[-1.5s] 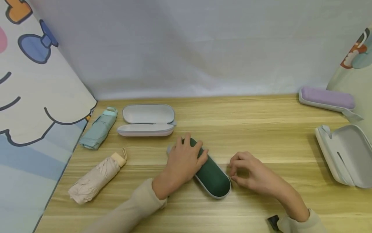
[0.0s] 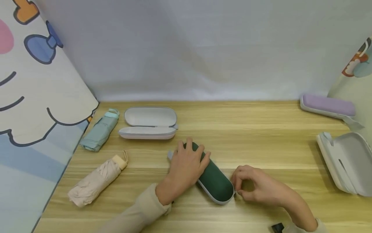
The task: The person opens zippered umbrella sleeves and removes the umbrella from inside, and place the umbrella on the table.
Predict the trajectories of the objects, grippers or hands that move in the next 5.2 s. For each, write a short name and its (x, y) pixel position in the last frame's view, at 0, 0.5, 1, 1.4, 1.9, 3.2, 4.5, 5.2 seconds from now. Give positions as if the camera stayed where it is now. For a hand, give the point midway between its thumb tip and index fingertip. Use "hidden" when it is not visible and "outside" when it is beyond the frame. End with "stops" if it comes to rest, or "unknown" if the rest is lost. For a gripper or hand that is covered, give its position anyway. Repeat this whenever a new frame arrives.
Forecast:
dark green zippered umbrella case: (208, 173) (210, 173) (212, 169) (212, 168) (212, 168) (212, 165) (211, 160) (212, 158)
left hand: (203, 149) (209, 156) (208, 159) (207, 159) (207, 159) (206, 156) (205, 154) (205, 152)
right hand: (231, 189) (237, 180) (240, 169) (241, 169) (242, 171) (242, 178) (232, 173) (228, 171)

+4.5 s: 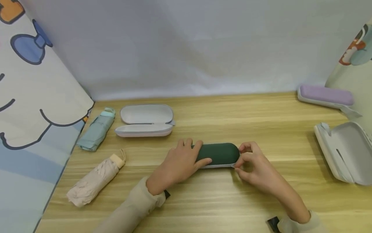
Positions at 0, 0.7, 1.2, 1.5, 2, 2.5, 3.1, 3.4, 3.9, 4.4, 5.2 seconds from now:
left hand: (203, 150) (203, 148) (203, 148) (203, 147) (204, 147) (205, 147) (203, 146) (201, 146) (201, 146) (199, 140) (196, 141)
right hand: (230, 168) (226, 166) (217, 167) (216, 167) (206, 168) (206, 169) (209, 163) (215, 150) (214, 146) (217, 147) (226, 167)

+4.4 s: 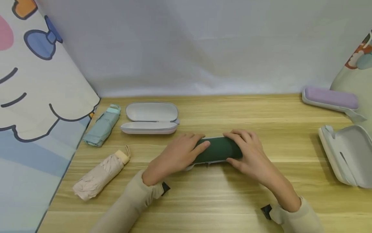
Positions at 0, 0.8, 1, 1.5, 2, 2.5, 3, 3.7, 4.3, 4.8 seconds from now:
dark green zippered umbrella case: (214, 151) (217, 158) (217, 161) (215, 165) (214, 167) (214, 166) (214, 167) (215, 165) (224, 159) (231, 156)
dark green folded umbrella: hidden (215, 150) (215, 150) (215, 150) (215, 152) (216, 152) (216, 152) (190, 148) (166, 148) (166, 153)
left hand: (204, 138) (200, 140) (200, 144) (202, 147) (204, 150) (206, 150) (205, 149) (179, 146) (159, 146) (159, 150)
right hand: (221, 146) (231, 166) (232, 171) (222, 175) (218, 174) (218, 174) (219, 177) (221, 176) (229, 171) (234, 169)

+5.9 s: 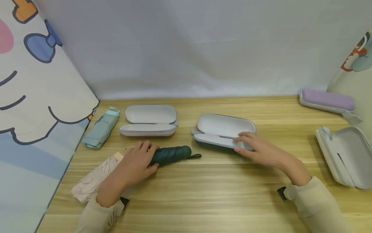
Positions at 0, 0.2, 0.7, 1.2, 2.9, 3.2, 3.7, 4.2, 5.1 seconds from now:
dark green zippered umbrella case: (226, 133) (223, 128) (222, 123) (222, 123) (222, 123) (222, 123) (225, 117) (227, 112) (228, 111)
dark green folded umbrella: (165, 156) (165, 156) (165, 156) (165, 156) (178, 152) (189, 149) (198, 141) (207, 135) (216, 135)
purple zippered umbrella case: (327, 102) (327, 102) (327, 102) (327, 102) hidden hidden hidden hidden (279, 138)
left hand: (159, 153) (158, 154) (158, 153) (158, 153) (169, 151) (180, 148) (189, 142) (198, 135) (207, 133)
right hand: (230, 144) (227, 137) (229, 129) (251, 113) unknown

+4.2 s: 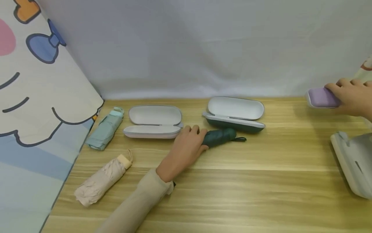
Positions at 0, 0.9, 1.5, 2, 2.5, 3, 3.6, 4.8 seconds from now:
dark green folded umbrella: (213, 138) (222, 139) stops
purple zippered umbrella case: hidden (293, 147) (253, 187) (225, 191) (218, 183) (218, 182) (215, 181) (215, 180)
left hand: (203, 138) (213, 136) (213, 164) (213, 185) (205, 178) (199, 177) (195, 178) (196, 179)

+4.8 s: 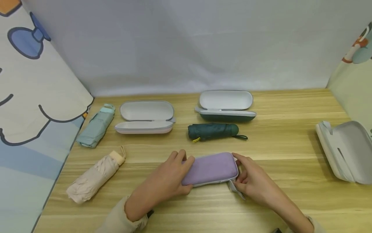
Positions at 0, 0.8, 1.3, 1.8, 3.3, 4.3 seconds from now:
right hand: (228, 166) (231, 167) (235, 172) (236, 171) (227, 156) (214, 155)

